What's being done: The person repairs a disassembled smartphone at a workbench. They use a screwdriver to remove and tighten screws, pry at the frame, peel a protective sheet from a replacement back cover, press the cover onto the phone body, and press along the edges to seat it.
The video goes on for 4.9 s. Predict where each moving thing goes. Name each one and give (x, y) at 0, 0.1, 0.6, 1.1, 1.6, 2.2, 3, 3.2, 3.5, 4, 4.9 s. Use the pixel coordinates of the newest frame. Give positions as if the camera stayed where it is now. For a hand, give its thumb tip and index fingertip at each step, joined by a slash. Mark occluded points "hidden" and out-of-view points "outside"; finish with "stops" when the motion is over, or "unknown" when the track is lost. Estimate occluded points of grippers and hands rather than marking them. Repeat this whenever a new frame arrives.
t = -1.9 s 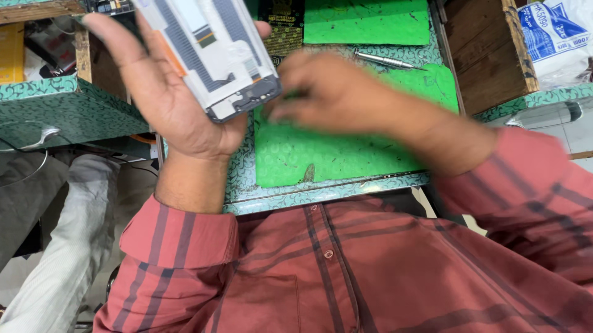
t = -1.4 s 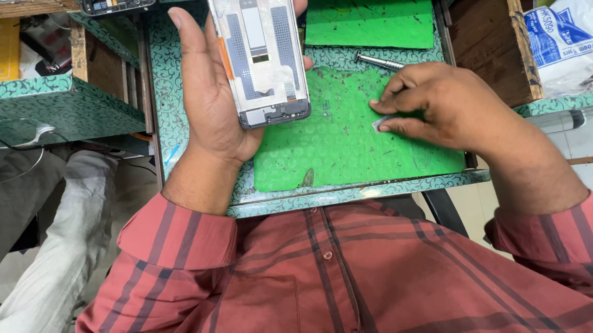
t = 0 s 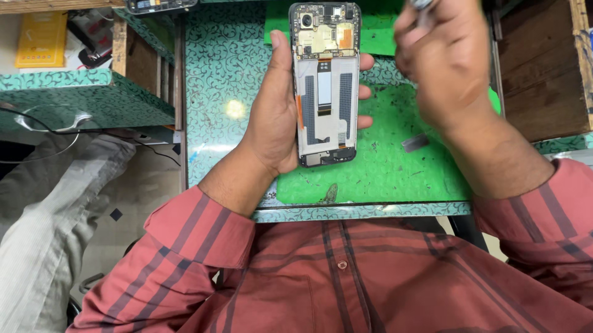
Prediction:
disassembled smartphone: (325, 85) (333, 88) (341, 95) (343, 98) (344, 97) (340, 92) (308, 71) (303, 71) (303, 67) (296, 55) (366, 139)
silver precision screwdriver: (423, 9) (398, 49) (386, 72) (386, 74) (383, 79) (400, 76) (373, 167) (358, 180) (363, 162) (401, 71) (432, 48)
black phone speaker module: (329, 156) (334, 159) (338, 162) (336, 163) (335, 164) (339, 162) (317, 144) (316, 142) (311, 142) (338, 122) (401, 86)
left hand: (271, 35)/(353, 38) (283, 41)/(358, 45) (304, 42)/(370, 64) (312, 46)/(373, 71) (315, 48)/(372, 76) (297, 37)/(364, 51) (248, 26)/(331, 22) (239, 27)/(325, 21) (238, 25)/(324, 18) (222, 27)/(304, 13) (330, 48)/(406, 95)
right hand: (409, 27)/(404, 29) (368, 63)/(379, 51) (352, 79)/(364, 68) (354, 77)/(369, 72) (355, 82)/(365, 70) (359, 71)/(365, 51) (338, 138)/(360, 136) (327, 154)/(347, 150) (336, 148)/(352, 133) (363, 87)/(358, 64) (397, 47)/(373, 64)

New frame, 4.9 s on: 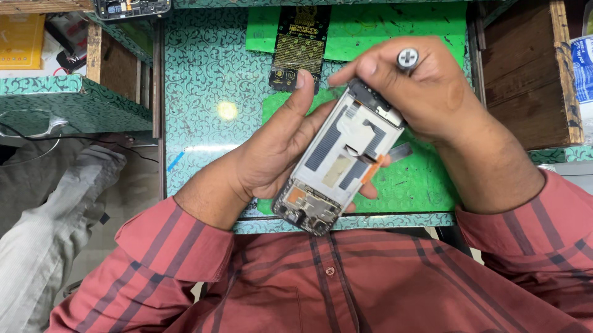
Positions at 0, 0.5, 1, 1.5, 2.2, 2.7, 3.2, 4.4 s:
disassembled smartphone: (341, 155) (331, 132) (330, 132) (327, 133) (325, 136) (322, 139) stops
silver precision screwdriver: (408, 61) (469, 16) (448, 47) (453, 45) (421, 49) (405, 50) (394, 45) (408, 44)
black phone speaker module: (375, 102) (357, 71) (355, 73) (351, 72) (348, 76) (345, 81) (341, 83) (346, 83)
left hand: (297, 63)/(383, 109) (280, 51)/(374, 87) (283, 54)/(371, 92) (282, 53)/(370, 80) (285, 54)/(366, 78) (292, 58)/(358, 73) (293, 63)/(359, 87) (294, 61)/(361, 83)
right hand: (370, 60)/(349, 76) (510, 7)/(447, 33) (420, 67)/(414, 46) (425, 63)/(420, 46) (372, 74)/(416, 15) (376, 72)/outside (375, 64)/(410, 3) (366, 74)/outside

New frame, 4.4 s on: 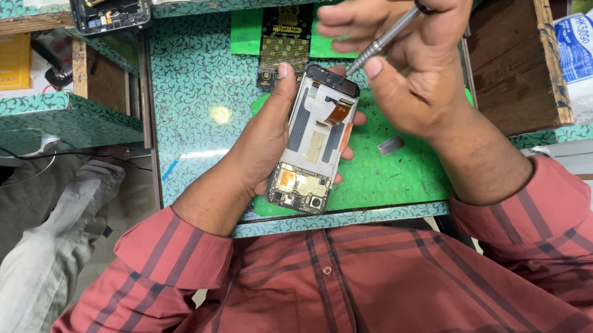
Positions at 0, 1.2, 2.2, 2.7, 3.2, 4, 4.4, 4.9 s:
disassembled smartphone: (314, 139) (315, 137) (317, 139) (315, 138) (283, 108) (267, 99) (309, 135) (312, 136)
silver precision screwdriver: (389, 37) (401, 23) (348, 77) (348, 75) (402, 21) (348, 96) (367, 89) (361, 87)
black phone speaker module: (333, 80) (335, 76) (322, 72) (321, 71) (279, 36) (253, 24) (326, 71) (319, 69)
left hand: (278, 62)/(347, 79) (272, 62)/(350, 76) (283, 64)/(349, 101) (279, 60)/(347, 101) (201, 37)/(297, 26) (169, 37)/(276, 17) (262, 59)/(333, 58) (286, 75)/(329, 59)
right hand: (351, 70)/outside (398, 31)/outside (338, 94)/(352, 79) (339, 89)/(348, 71) (371, 45)/(376, 45) (336, 102)/(329, 90) (326, 81)/(341, 57) (322, 84)/(338, 65)

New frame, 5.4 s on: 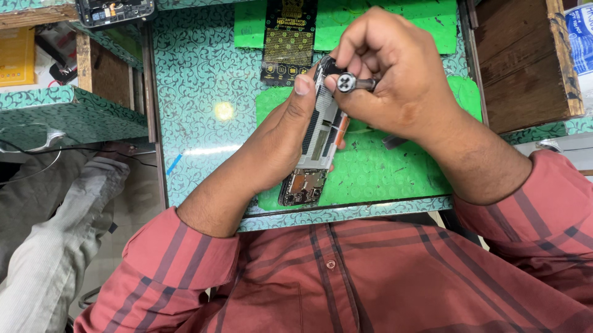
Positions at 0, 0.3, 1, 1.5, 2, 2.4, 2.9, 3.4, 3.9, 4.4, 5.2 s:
disassembled smartphone: (318, 133) (319, 134) (320, 146) (322, 156) (321, 155) (312, 131) (284, 98) (161, 82) (29, 176) (119, 192) (282, 100)
silver precision screwdriver: (358, 83) (365, 89) (361, 102) (350, 107) (348, 99) (397, 42) (440, 10) (382, 40) (294, 123) (227, 102) outside
black phone speaker module: (330, 67) (337, 69) hidden hidden hidden (359, 84) (360, 37) (313, 66) (257, 178) (213, 157) hidden
left hand: (302, 70)/(343, 61) (295, 69)/(343, 60) (284, 65)/(355, 101) (313, 75)/(346, 149) (313, 76)/(351, 144) (286, 56)/(342, 66) (230, 29)/(297, 12) (31, 60)/(140, 37) outside outside/(97, 111) (218, 43)/(293, 3)
right hand: (331, 83)/(348, 66) (335, 78)/(345, 51) (336, 99)/(335, 82) (350, 119)/(332, 96) (345, 108)/(342, 84) (357, 55)/(361, 32) (386, 16)/(386, 9) (348, 67)/(343, 56) (282, 156)/(273, 139) (226, 132)/(225, 119) (339, 20)/(350, 9)

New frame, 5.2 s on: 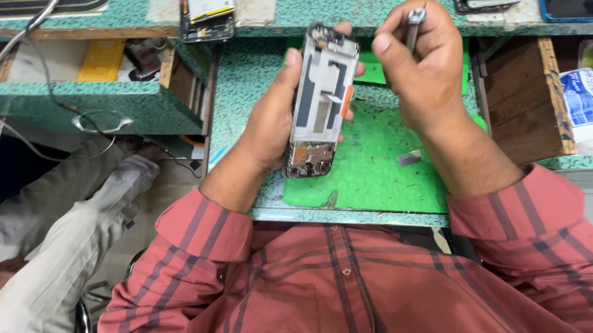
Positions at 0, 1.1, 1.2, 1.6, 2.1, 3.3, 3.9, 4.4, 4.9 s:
disassembled smartphone: (322, 100) (336, 122) (334, 123) (333, 120) (334, 120) (330, 118) (332, 112) stops
silver precision screwdriver: (413, 31) (383, 75) (381, 74) (378, 79) (382, 86) (365, 98) (367, 111) (364, 115) (371, 98)
left hand: (285, 49)/(340, 31) (327, 80)/(350, 59) (327, 78)/(349, 62) (320, 71)/(348, 61) (315, 72)/(349, 60) (313, 75)/(342, 57) (315, 84)/(334, 53) (312, 83)/(331, 51) (304, 64)/(339, 51)
right hand: (373, 45)/(382, 39) (346, 84)/(357, 80) (347, 84)/(357, 79) (346, 90)/(360, 81) (342, 80)/(351, 71) (335, 89)/(344, 75) (337, 89)/(349, 83) (336, 94)/(346, 88) (341, 84)/(346, 75)

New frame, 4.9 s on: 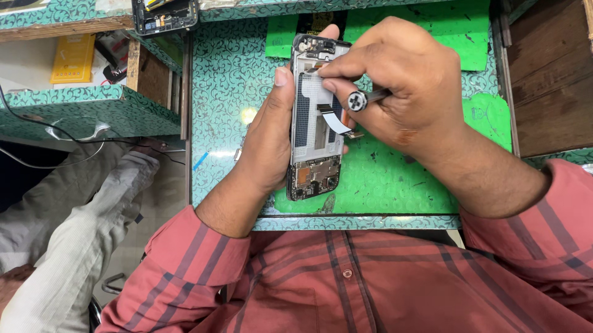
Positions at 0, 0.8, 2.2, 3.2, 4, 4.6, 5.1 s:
disassembled smartphone: (317, 118) (318, 126) (300, 104) (296, 87) (325, 71) (320, 81) (317, 85)
silver precision screwdriver: (369, 98) (349, 107) (386, 39) hidden hidden hidden hidden
left hand: (277, 62)/(326, 36) (290, 71)/(330, 47) (251, 56)/(294, 22) (270, 70)/(234, 27) (295, 76)/(245, 31) (302, 85)/(265, 59) (305, 90)/(259, 68)
right hand: (330, 81)/(334, 71) (332, 97)/(342, 89) (368, 45)/(365, 40) (334, 122)/(333, 68) (358, 69)/(315, 64) (359, 80)/(323, 87) (353, 91)/(330, 92)

